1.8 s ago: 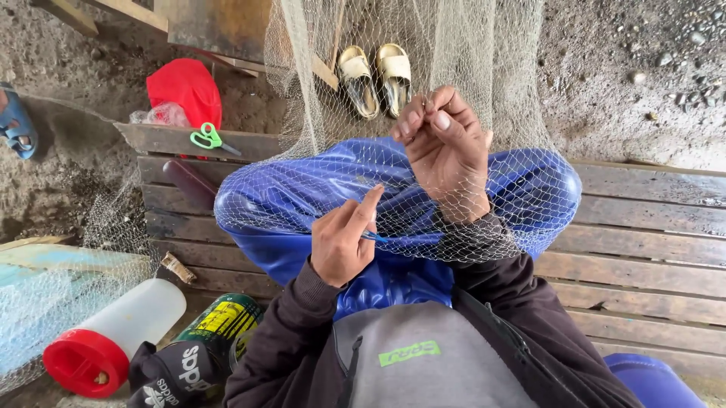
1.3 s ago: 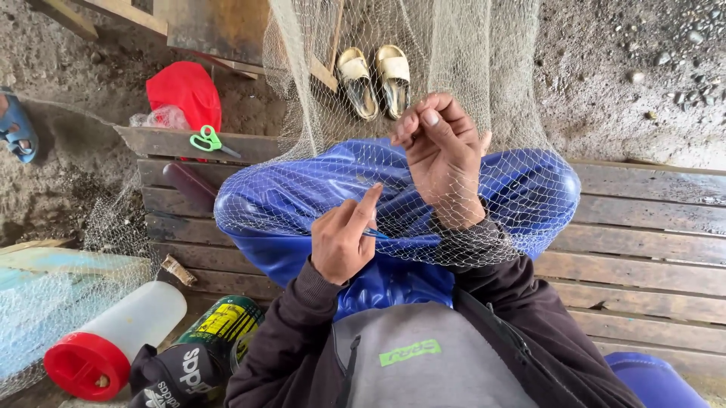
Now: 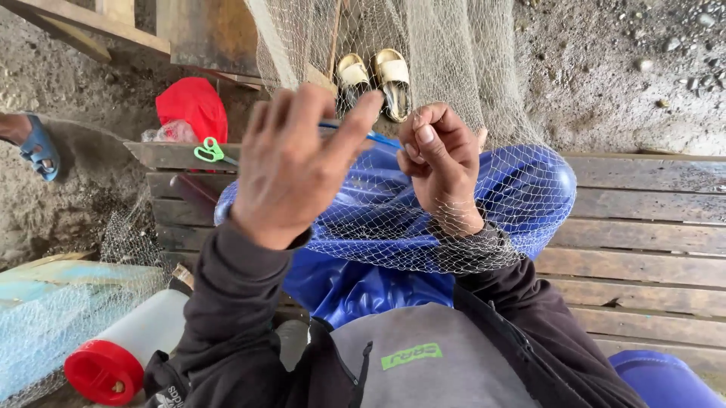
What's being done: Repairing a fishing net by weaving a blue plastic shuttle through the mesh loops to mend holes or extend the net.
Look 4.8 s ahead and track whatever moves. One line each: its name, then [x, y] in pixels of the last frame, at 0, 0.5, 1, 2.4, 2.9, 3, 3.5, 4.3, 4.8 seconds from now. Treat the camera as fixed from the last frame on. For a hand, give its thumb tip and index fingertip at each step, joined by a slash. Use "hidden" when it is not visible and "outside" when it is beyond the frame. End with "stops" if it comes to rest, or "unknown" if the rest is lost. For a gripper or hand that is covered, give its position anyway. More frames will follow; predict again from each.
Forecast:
blue plastic netting shuttle: [361, 134] [384, 116] [386, 119] [418, 134] [383, 124] [392, 121] [371, 181] [298, 203] [238, 222]
white mesh fishing net: [417, 134] [415, 129] [415, 131] [403, 60] [404, 134] [405, 135] [401, 128] [395, 127] [393, 126]
left hand: [379, 129]/[367, 96] [373, 102]/[361, 106] [379, 112]/[376, 98] [463, 156]/[431, 145] [386, 123]/[367, 106] [372, 111]/[372, 107] [388, 186]/[403, 162] [305, 186]/[303, 184] [272, 220]/[294, 180]
right hand: [422, 128]/[418, 129] [419, 130]/[415, 131] [415, 135]/[412, 133] [407, 114]/[404, 114] [420, 111]/[422, 108] [420, 116]/[422, 110] [429, 105]/[423, 108] [420, 111]/[414, 110] [417, 113]/[413, 110]

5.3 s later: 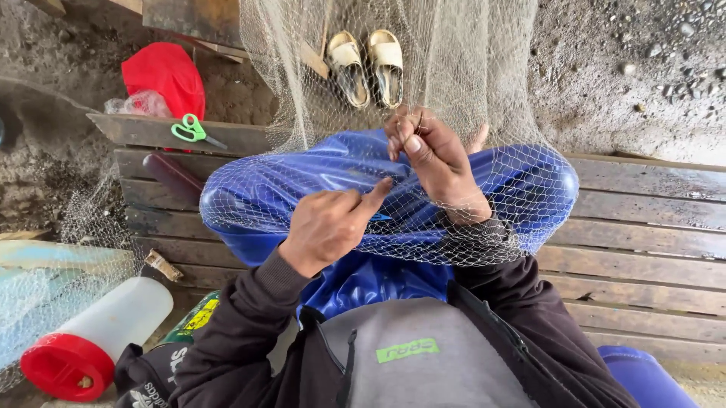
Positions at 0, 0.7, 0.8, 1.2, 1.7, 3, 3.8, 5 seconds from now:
blue plastic netting shuttle: [378, 216] [381, 205] [384, 205] [371, 200] [351, 177] [365, 201] [193, 177] [417, 102]
white mesh fishing net: [406, 127] [410, 121] [408, 123] [407, 121] [414, 121] [412, 120] [420, 125] [439, 139]
left hand: [367, 201]/[389, 182] [365, 191]/[395, 167] [368, 192]/[399, 166] [372, 187]/[391, 159] [357, 170]/[375, 151] [367, 191]/[378, 167] [187, 167]/[198, 139] [428, 99]/[435, 100]
right hand: [414, 135]/[403, 144] [433, 119]/[421, 115] [430, 123]/[419, 105] [444, 99]/[436, 91] [466, 125]/[462, 123] [436, 114]/[426, 105] [451, 116]/[455, 122] [442, 127]/[444, 120]

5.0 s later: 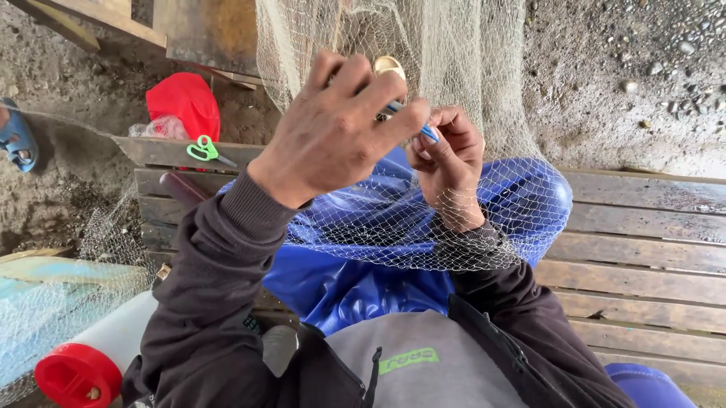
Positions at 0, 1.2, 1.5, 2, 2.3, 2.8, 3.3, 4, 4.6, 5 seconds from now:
blue plastic netting shuttle: [397, 111] [341, 281] [361, 297] [342, 284] [336, 285] [340, 299] [344, 298] [349, 297] [186, 267] [418, 175]
white mesh fishing net: [425, 147] [395, 130] [393, 134] [393, 134] [394, 131] [389, 130] [387, 132] [396, 135] [404, 145] [415, 145]
left hand: [407, 107]/[414, 109] [354, 252]/[361, 228] [366, 270]/[385, 255] [345, 254]/[369, 240] [343, 256]/[366, 243] [339, 273]/[361, 257] [345, 276]/[363, 261] [349, 275]/[369, 261] [200, 256]/[212, 249] [411, 175]/[430, 165]
right hand: [428, 136]/[430, 130] [438, 120]/[436, 123] [436, 126]/[428, 120] [437, 107]/[432, 112] [438, 120]/[437, 127] [418, 129]/[406, 145] [422, 121]/[415, 140] [423, 127]/[419, 144] [439, 134]/[438, 151] [437, 126]/[439, 134]

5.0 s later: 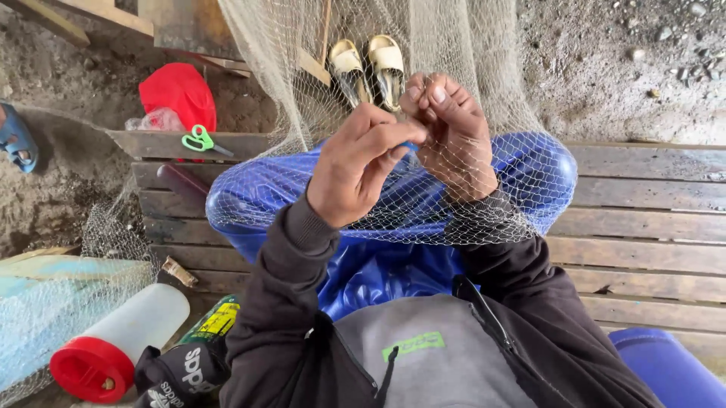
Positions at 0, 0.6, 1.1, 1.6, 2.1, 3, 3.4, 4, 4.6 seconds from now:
blue plastic netting shuttle: [408, 146] [385, 110] [382, 86] [385, 88] [392, 91] [369, 135] [411, 120] [431, 217] [364, 251]
white mesh fishing net: [406, 116] [394, 127] [393, 126] [408, 119] [406, 134] [407, 121] [415, 128] [398, 120] [396, 125]
left hand: [402, 146]/[421, 135] [372, 116]/[374, 103] [373, 88]/[381, 77] [372, 82]/[379, 78] [408, 101]/[416, 99] [385, 114]/[384, 124] [399, 122]/[405, 118] [437, 200]/[434, 183] [379, 244]/[363, 212]
right hand: [428, 95]/[430, 103] [427, 94]/[429, 106] [420, 96]/[415, 105] [411, 95]/[411, 113] [414, 98]/[420, 108] [428, 96]/[431, 112] [437, 92]/[433, 111] [426, 99]/[425, 117] [416, 101]/[423, 110]

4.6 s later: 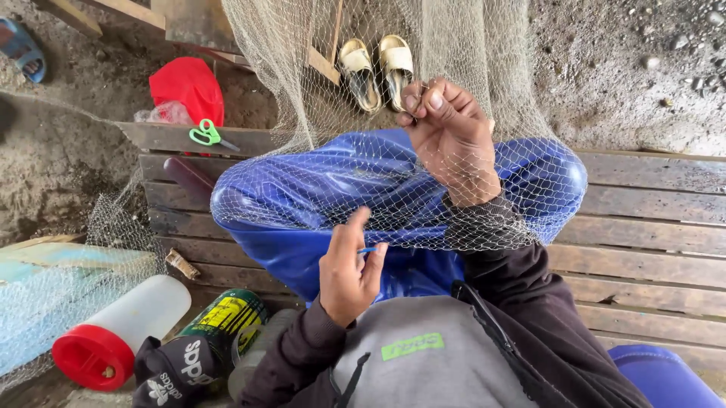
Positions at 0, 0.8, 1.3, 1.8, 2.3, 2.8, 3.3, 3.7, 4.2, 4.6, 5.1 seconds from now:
blue plastic netting shuttle: [365, 250] [361, 271] [336, 144] [391, 108] [394, 114] [348, 130] [233, 219] [150, 261] [361, 215] [373, 145] [388, 125]
white mesh fishing net: [404, 125] [402, 125] [398, 122] [404, 101] [402, 97] [399, 109] stops
left hand: [381, 245]/[366, 211] [373, 250]/[375, 230] [346, 174]/[336, 143] [379, 109]/[377, 104] [386, 121]/[394, 114] [337, 131]/[345, 125] [235, 211]/[255, 192] [187, 281]/[186, 270] [351, 207]/[367, 203] [358, 152]/[366, 141] [377, 132]/[389, 113]
right hand: [425, 100]/[432, 110] [432, 95]/[434, 112] [439, 99]/[440, 113] [439, 100]/[441, 112] [434, 97]/[436, 112] [440, 94]/[439, 111] [438, 95]/[437, 111] [435, 91]/[433, 100] [434, 91]/[430, 103] [435, 91]/[436, 104] [440, 92]/[431, 109]

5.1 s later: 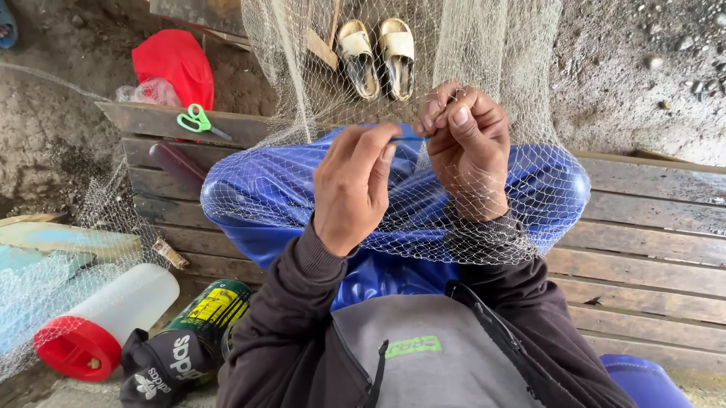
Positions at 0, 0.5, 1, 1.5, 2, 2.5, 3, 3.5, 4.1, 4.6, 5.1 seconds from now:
blue plastic netting shuttle: [399, 138] [377, 221] [304, 252] [406, 144] [420, 139] [425, 138] [424, 136] [438, 112] [457, 127] [450, 134] [426, 95]
white mesh fishing net: [415, 125] [413, 125] [413, 126] [419, 150] [427, 149] [431, 149] [442, 145] [437, 149] [422, 99] [431, 91] [437, 119]
left hand: [387, 146]/[401, 126] [370, 271]/[414, 238] [304, 250]/[312, 236] [394, 160]/[401, 125] [411, 166]/[417, 135] [415, 161]/[423, 131] [409, 155]/[440, 109] [417, 79]/[415, 86] [410, 125]/[435, 106] [446, 102]/[470, 119] [395, 80]/[409, 78]
right hand: [458, 108]/[446, 123] [448, 116]/[442, 127] [446, 109]/[446, 119] [448, 111]/[438, 124] [450, 113]/[440, 124] [449, 115]/[441, 127] [451, 119]/[448, 125] [447, 118]/[441, 122] [489, 111]/[482, 119] [479, 119]/[475, 139] [455, 104]/[445, 122]

